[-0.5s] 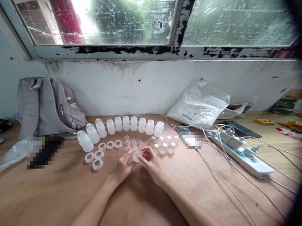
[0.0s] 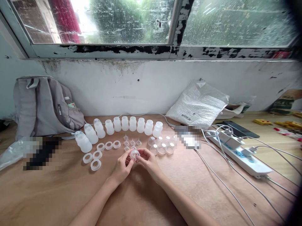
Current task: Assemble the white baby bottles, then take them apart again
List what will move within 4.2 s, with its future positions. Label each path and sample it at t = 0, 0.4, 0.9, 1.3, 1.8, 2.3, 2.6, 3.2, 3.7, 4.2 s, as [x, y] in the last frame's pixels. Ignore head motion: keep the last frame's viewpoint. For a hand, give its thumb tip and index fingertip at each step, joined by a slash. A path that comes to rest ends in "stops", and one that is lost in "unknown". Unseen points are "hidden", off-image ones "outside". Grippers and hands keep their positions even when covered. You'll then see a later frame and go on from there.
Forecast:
left hand: [133, 158]/[135, 150] [133, 159]/[134, 152] [132, 161]/[134, 156] [133, 156]/[135, 155] [133, 156]/[135, 157] [134, 157]/[135, 158] stops
right hand: [137, 156]/[137, 152] [136, 157]/[138, 153] [135, 160]/[136, 158] [136, 155]/[134, 157] [136, 155]/[133, 158] stops

